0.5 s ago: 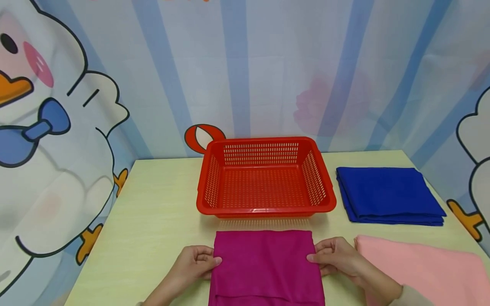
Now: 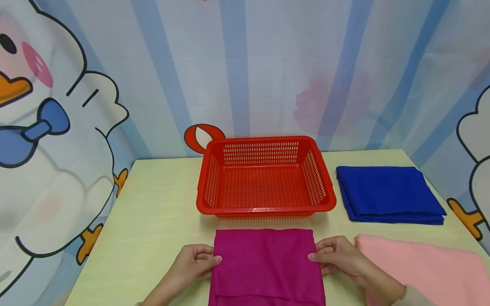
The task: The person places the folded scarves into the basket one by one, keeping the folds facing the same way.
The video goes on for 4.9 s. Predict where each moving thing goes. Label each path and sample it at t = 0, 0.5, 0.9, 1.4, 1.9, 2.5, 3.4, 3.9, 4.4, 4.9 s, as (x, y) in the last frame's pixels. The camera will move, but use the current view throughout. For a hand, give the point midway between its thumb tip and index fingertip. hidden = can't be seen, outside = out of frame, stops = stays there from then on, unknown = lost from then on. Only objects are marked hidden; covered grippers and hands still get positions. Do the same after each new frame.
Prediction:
left hand: (223, 249) (222, 248) (221, 246) (220, 246) (219, 245) (219, 244) (218, 242) (216, 241) (214, 239) (215, 235)
right hand: (303, 247) (303, 246) (304, 245) (303, 244) (304, 243) (303, 242) (304, 240) (305, 239) (306, 236) (308, 232)

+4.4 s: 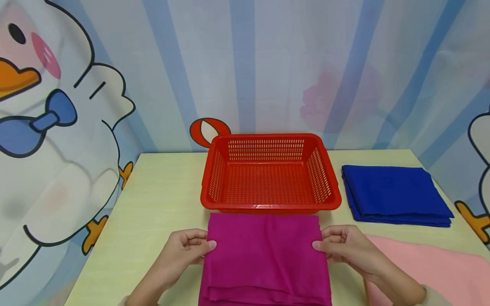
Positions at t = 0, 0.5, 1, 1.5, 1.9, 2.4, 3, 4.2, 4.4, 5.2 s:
magenta folded scarf: (265, 259) (267, 257) (267, 252) (269, 244) (271, 235) (270, 228) (271, 219) (272, 201) (272, 197) (271, 184)
left hand: (218, 234) (218, 231) (219, 223) (220, 215) (221, 208) (220, 201) (221, 193) (225, 176) (225, 173) (225, 162)
right hand: (310, 234) (312, 231) (314, 225) (316, 216) (316, 209) (316, 202) (316, 193) (315, 177) (314, 174) (313, 161)

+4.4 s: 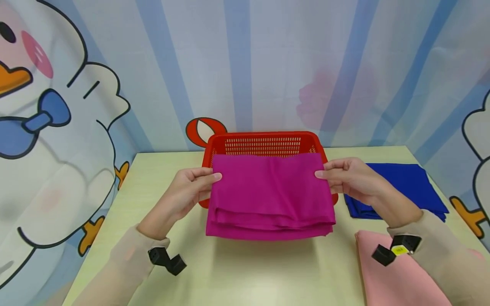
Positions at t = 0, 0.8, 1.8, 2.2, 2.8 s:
magenta folded scarf: (269, 196) (268, 182) (267, 170) (266, 166) (266, 165)
left hand: (222, 172) (222, 160) (222, 148) (223, 147) (226, 148)
right hand: (311, 172) (310, 159) (305, 148) (302, 146) (300, 145)

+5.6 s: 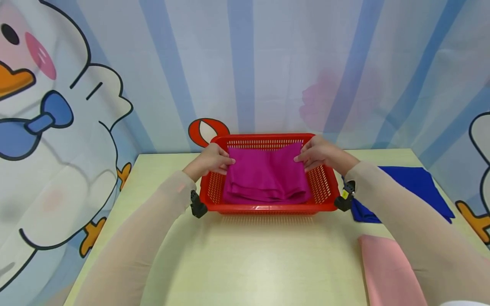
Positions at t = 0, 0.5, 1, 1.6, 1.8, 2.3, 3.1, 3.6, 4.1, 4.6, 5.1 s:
right hand: (296, 157) (293, 160) (294, 160) (292, 162) (292, 162) (292, 161) (290, 161) (290, 163) (289, 164) (292, 158) (294, 152)

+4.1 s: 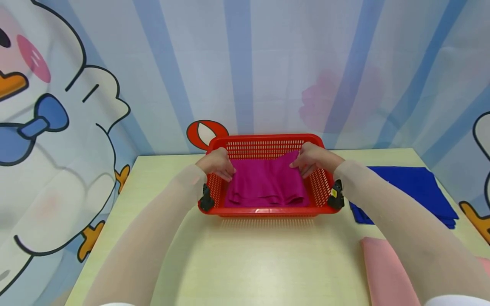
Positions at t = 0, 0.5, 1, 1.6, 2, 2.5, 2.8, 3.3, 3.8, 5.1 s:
left hand: (236, 169) (236, 165) (234, 160) (229, 157) (226, 157) (217, 151) (213, 150) (209, 155) (209, 157) (208, 160)
right hand: (289, 165) (292, 160) (295, 154) (304, 150) (314, 149) (325, 152) (332, 158) (341, 174) (347, 198) (356, 242)

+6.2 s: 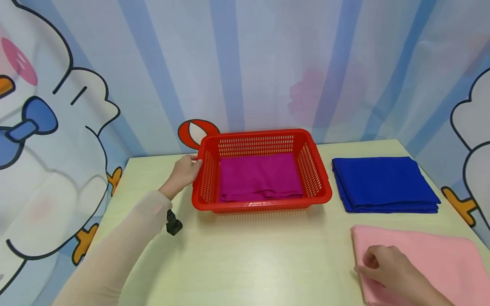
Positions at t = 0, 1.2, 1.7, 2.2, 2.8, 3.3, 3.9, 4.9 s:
light pink folded scarf: (423, 267) (423, 267) (423, 267) (420, 268) (418, 268) (412, 268) (402, 267) (393, 265)
right hand: (349, 259) (352, 265) (351, 263) (353, 264) (351, 263) (347, 263) (340, 261) (330, 260)

